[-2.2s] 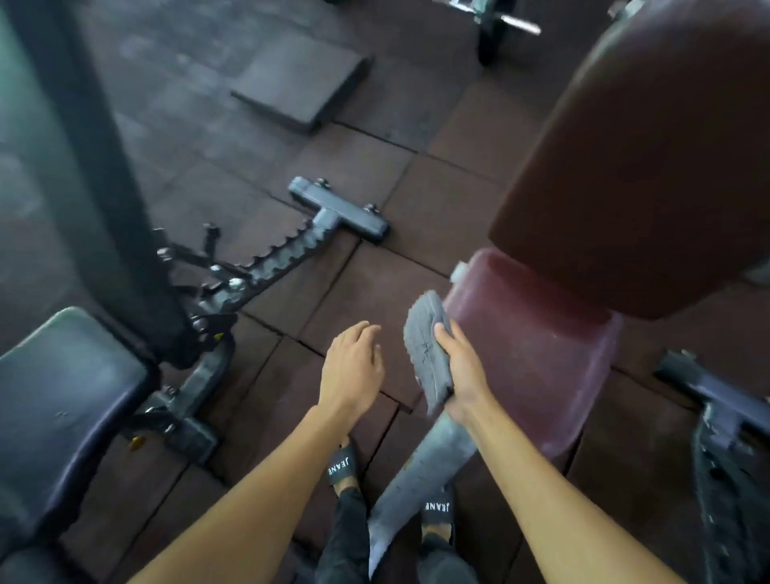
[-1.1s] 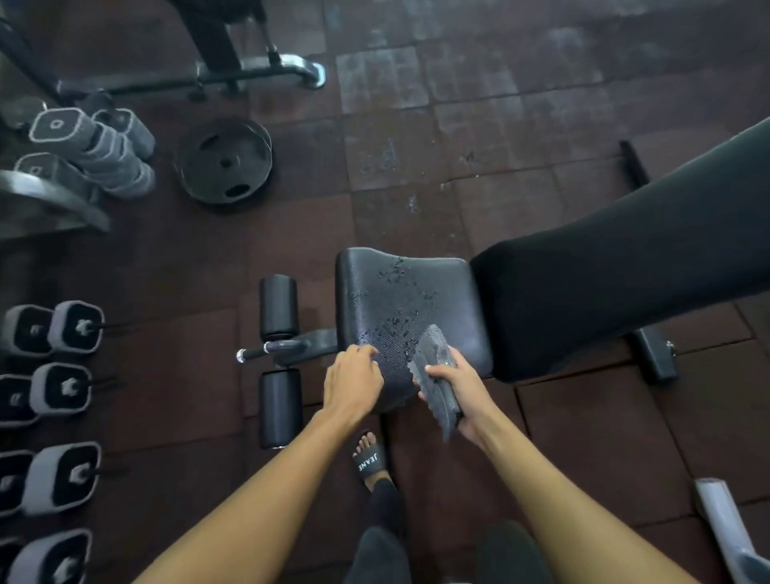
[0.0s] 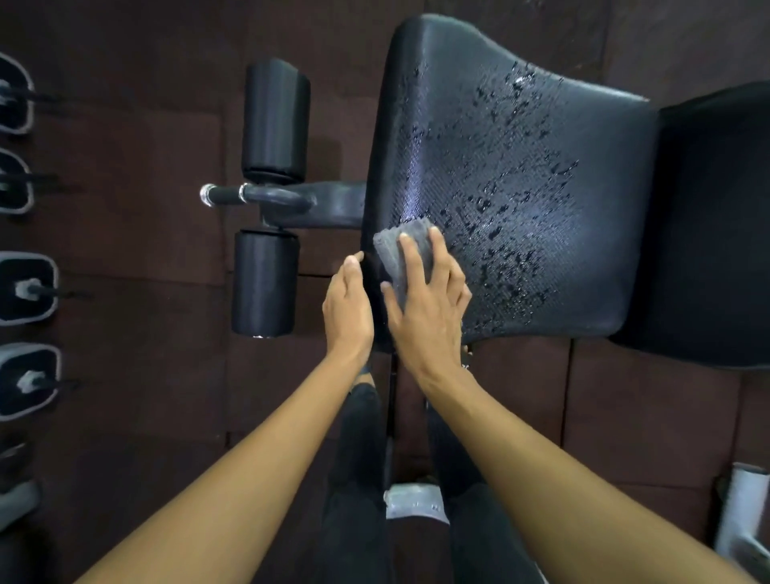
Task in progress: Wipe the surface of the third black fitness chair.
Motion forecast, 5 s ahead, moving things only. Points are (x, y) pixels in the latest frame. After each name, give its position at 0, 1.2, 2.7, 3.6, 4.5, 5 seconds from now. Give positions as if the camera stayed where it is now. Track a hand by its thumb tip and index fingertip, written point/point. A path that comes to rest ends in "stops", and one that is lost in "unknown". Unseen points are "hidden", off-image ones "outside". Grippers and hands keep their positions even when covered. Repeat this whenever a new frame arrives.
gray cleaning rag: (403, 253) (395, 221) (462, 139) (445, 167) (446, 221) (475, 291)
left hand: (349, 259)/(363, 251) (421, 224)/(396, 179) (474, 155)/(468, 101) (467, 188)/(458, 138) (482, 247)/(462, 199) (417, 234)/(409, 193)
right hand: (386, 286)/(407, 240) (472, 242)/(485, 204) (540, 196)/(568, 163) (542, 197)/(567, 163) (551, 194)/(562, 163) (477, 287)/(495, 252)

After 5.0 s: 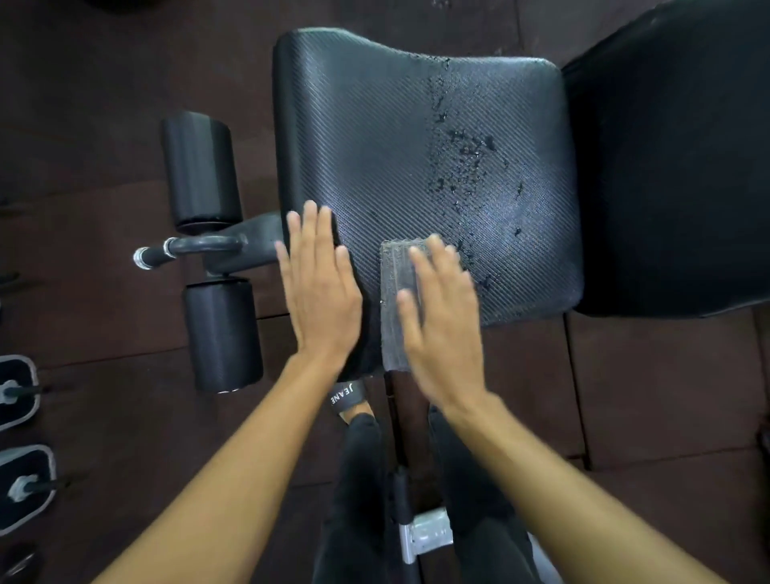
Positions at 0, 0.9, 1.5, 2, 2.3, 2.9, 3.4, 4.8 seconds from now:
gray cleaning rag: (407, 295) (499, 260) (545, 138) (415, 86) (521, 52) (428, 88) (534, 176) hidden
left hand: (332, 249)/(315, 209) (352, 207)/(335, 162) (351, 177)/(337, 135) (353, 174)/(331, 127) stops
right hand: (406, 290)/(420, 248) (471, 279)/(486, 236) (538, 168)/(554, 129) (405, 113)/(403, 73) (513, 80)/(526, 46) (415, 117)/(421, 74) (501, 201)/(526, 162) unknown

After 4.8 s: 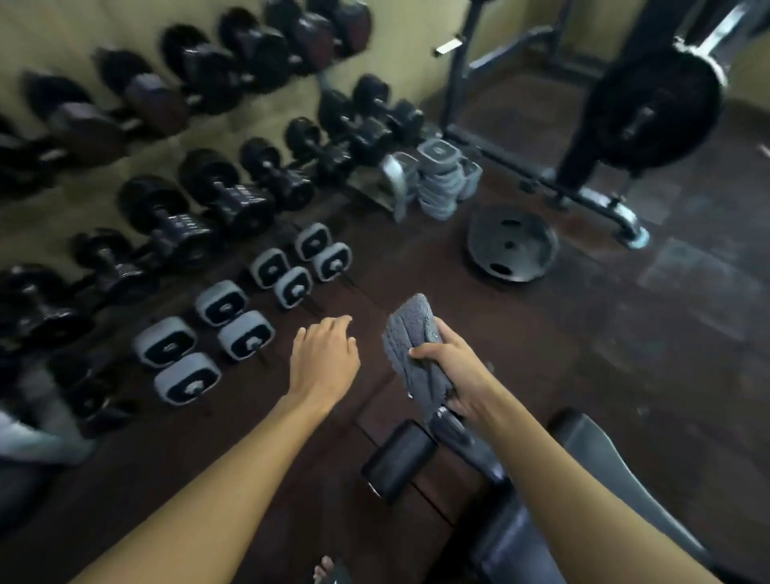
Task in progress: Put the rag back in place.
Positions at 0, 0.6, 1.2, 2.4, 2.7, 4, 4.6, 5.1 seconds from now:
gray cleaning rag: (416, 352) outside outside hidden hidden hidden hidden hidden
left hand: (351, 333)/(348, 312) outside outside unknown
right hand: (414, 358)/(406, 328) outside outside unknown

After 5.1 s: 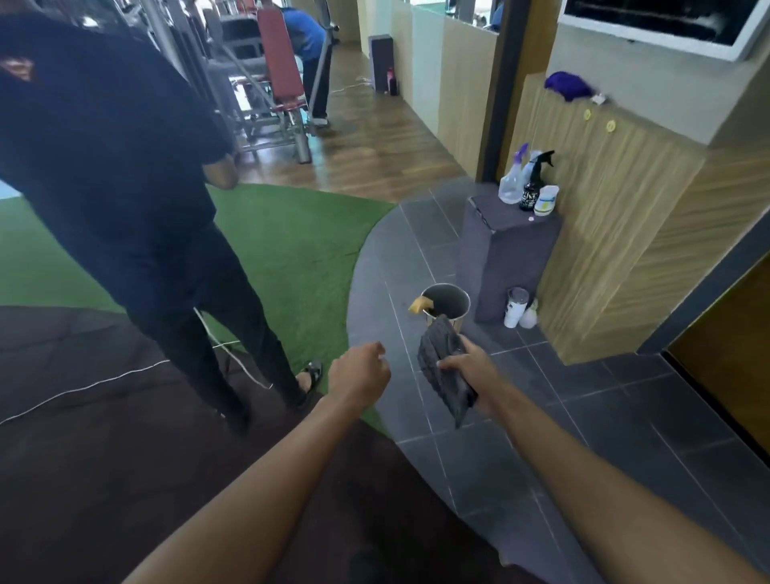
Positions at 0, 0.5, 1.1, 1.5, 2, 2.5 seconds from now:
gray cleaning rag: (444, 368) (413, 212) (471, 171) (484, 193) (514, 210) (511, 211)
left hand: (378, 349)/(382, 342) (379, 196)/(384, 199) (449, 148)/(451, 154) (480, 175)/(485, 181) (489, 205)/(497, 206) (490, 206)/(500, 205)
right hand: (439, 362)/(434, 334) (410, 211)/(413, 200) (466, 162)/(482, 169) (480, 189)/(490, 194) (502, 212)/(520, 208) (502, 209)/(517, 211)

